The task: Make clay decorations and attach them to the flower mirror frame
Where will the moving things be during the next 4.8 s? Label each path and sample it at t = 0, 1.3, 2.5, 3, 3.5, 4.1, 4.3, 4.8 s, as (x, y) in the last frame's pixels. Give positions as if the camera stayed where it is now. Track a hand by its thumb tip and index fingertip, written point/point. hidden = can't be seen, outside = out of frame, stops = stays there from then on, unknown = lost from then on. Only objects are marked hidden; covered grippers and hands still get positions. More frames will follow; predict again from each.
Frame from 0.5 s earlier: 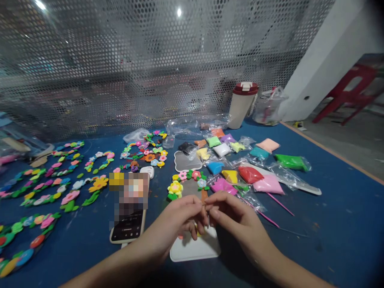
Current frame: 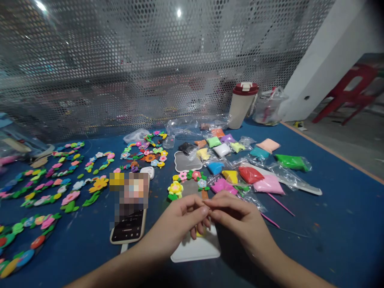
left hand: (214, 209)/(208, 222) (215, 214)/(214, 216) (215, 217)/(212, 215) (217, 219)/(210, 218) (213, 216)/(209, 218) (211, 206)/(210, 221) stops
right hand: (209, 214)/(206, 204) (216, 201)/(211, 210) (216, 201)/(208, 207) (214, 203)/(211, 213) (214, 202)/(208, 209) (214, 205)/(208, 210) (213, 205)/(208, 209) (212, 206)/(207, 203)

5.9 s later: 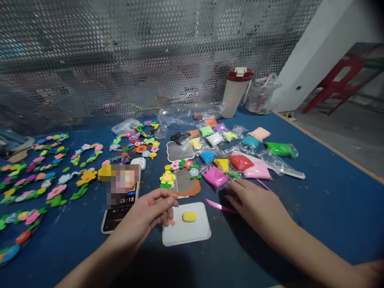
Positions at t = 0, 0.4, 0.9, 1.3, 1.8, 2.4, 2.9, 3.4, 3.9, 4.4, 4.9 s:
left hand: (179, 198)/(176, 203) (193, 206)/(190, 212) (194, 200)/(192, 206) (197, 199)/(193, 204) (193, 195)/(188, 201) (197, 204)/(192, 206) (197, 204)/(192, 206) (198, 203)/(192, 206) (197, 204)/(192, 208) (198, 204)/(193, 208) (185, 193)/(183, 200)
right hand: (234, 193)/(232, 195) (236, 192)/(225, 193) (217, 201)/(215, 204) (210, 178)/(212, 169) (217, 191)/(206, 183) (211, 207)/(209, 225) (210, 211)/(206, 228) (210, 212)/(206, 228) (209, 211)/(207, 229) (210, 212)/(208, 230) (213, 213)/(211, 231)

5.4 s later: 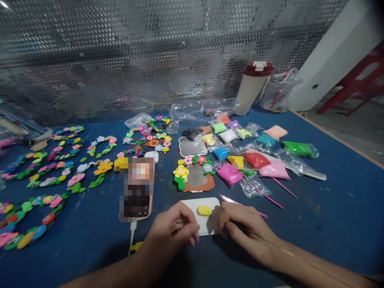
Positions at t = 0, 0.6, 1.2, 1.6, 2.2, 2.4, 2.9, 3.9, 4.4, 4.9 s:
long thin metal wire: (285, 250) (269, 247) (268, 243) (269, 241) (266, 242) (265, 240) (265, 239) (267, 240) (270, 232) (262, 212)
left hand: (199, 223)/(194, 229) (194, 219)/(195, 223) (197, 228)/(199, 229) (195, 225)/(199, 228) (194, 223)/(197, 222) (194, 224)/(198, 223) (192, 222)/(196, 223) (196, 216)/(197, 217) (194, 214)/(195, 217) (190, 215)/(193, 211)
right hand: (225, 221)/(223, 236) (225, 221)/(214, 232) (225, 215)/(212, 222) (222, 217)/(220, 232) (219, 218)/(215, 228) (219, 217)/(215, 230) (221, 215)/(219, 229) (222, 209)/(212, 219) (221, 207)/(218, 221) (217, 205)/(219, 219)

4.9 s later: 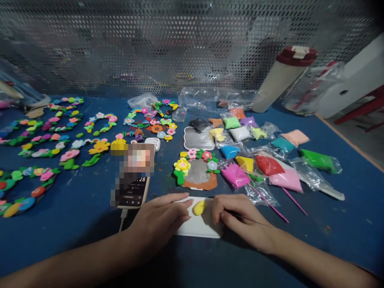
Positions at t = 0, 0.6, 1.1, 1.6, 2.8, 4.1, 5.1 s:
yellow oval clay piece: (199, 208) (200, 208) (200, 208) (200, 207) (200, 207) (208, 208) (208, 208)
long thin metal wire: (273, 230) (271, 230) (264, 241) (264, 240) (274, 229) (307, 258) (315, 245)
left hand: (186, 216)/(190, 211) (188, 227)/(191, 223) (187, 228)/(196, 223) (190, 233)/(205, 225) (190, 233)/(201, 226) (210, 205)/(208, 215) (213, 188)/(208, 186)
right hand: (219, 210)/(219, 225) (220, 213)/(220, 229) (218, 213)/(220, 230) (216, 213)/(219, 229) (220, 207)/(219, 224) (232, 193)/(217, 197) (231, 187)/(221, 199)

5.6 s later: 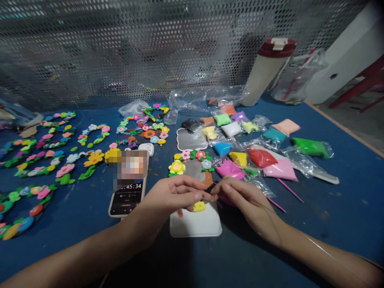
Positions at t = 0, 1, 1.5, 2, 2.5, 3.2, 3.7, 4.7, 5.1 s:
long thin metal wire: (300, 231) (285, 245) (287, 230) (290, 230) (287, 228) (287, 229) (286, 229) (285, 215) (287, 225)
left hand: (206, 195)/(201, 191) (208, 200)/(204, 191) (212, 201)/(204, 194) (214, 206)/(205, 197) (216, 207)/(207, 198) (217, 207)/(206, 199) (217, 207)/(206, 199) (217, 207)/(206, 198) (204, 196)/(197, 189)
right hand: (221, 185)/(214, 198) (233, 209)/(218, 209) (239, 212)/(234, 210) (238, 219)/(228, 220) (237, 216)/(226, 218) (236, 217)/(226, 217) (235, 217)/(225, 217) (232, 209)/(224, 213) (229, 216)/(223, 223)

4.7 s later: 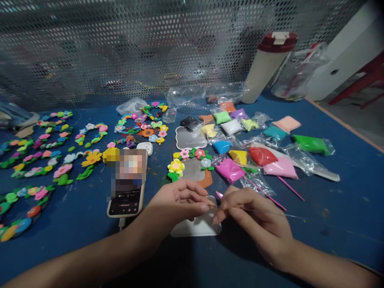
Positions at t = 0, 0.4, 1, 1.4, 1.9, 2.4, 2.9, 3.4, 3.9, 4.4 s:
long thin metal wire: (287, 215) (289, 225) (272, 214) (270, 211) (270, 211) (269, 210) (269, 210) (269, 210) (276, 204) (281, 207)
left hand: (216, 207)/(205, 198) (203, 195)/(196, 188) (176, 210)/(182, 211) stops
right hand: (231, 209)/(223, 213) (229, 216)/(223, 223) (209, 206)/(207, 218) (208, 204)/(205, 218) (208, 204)/(206, 217) (208, 203)/(206, 216) (207, 204)/(205, 217) (207, 203)/(204, 216) (217, 196)/(214, 204) (223, 196)/(218, 203)

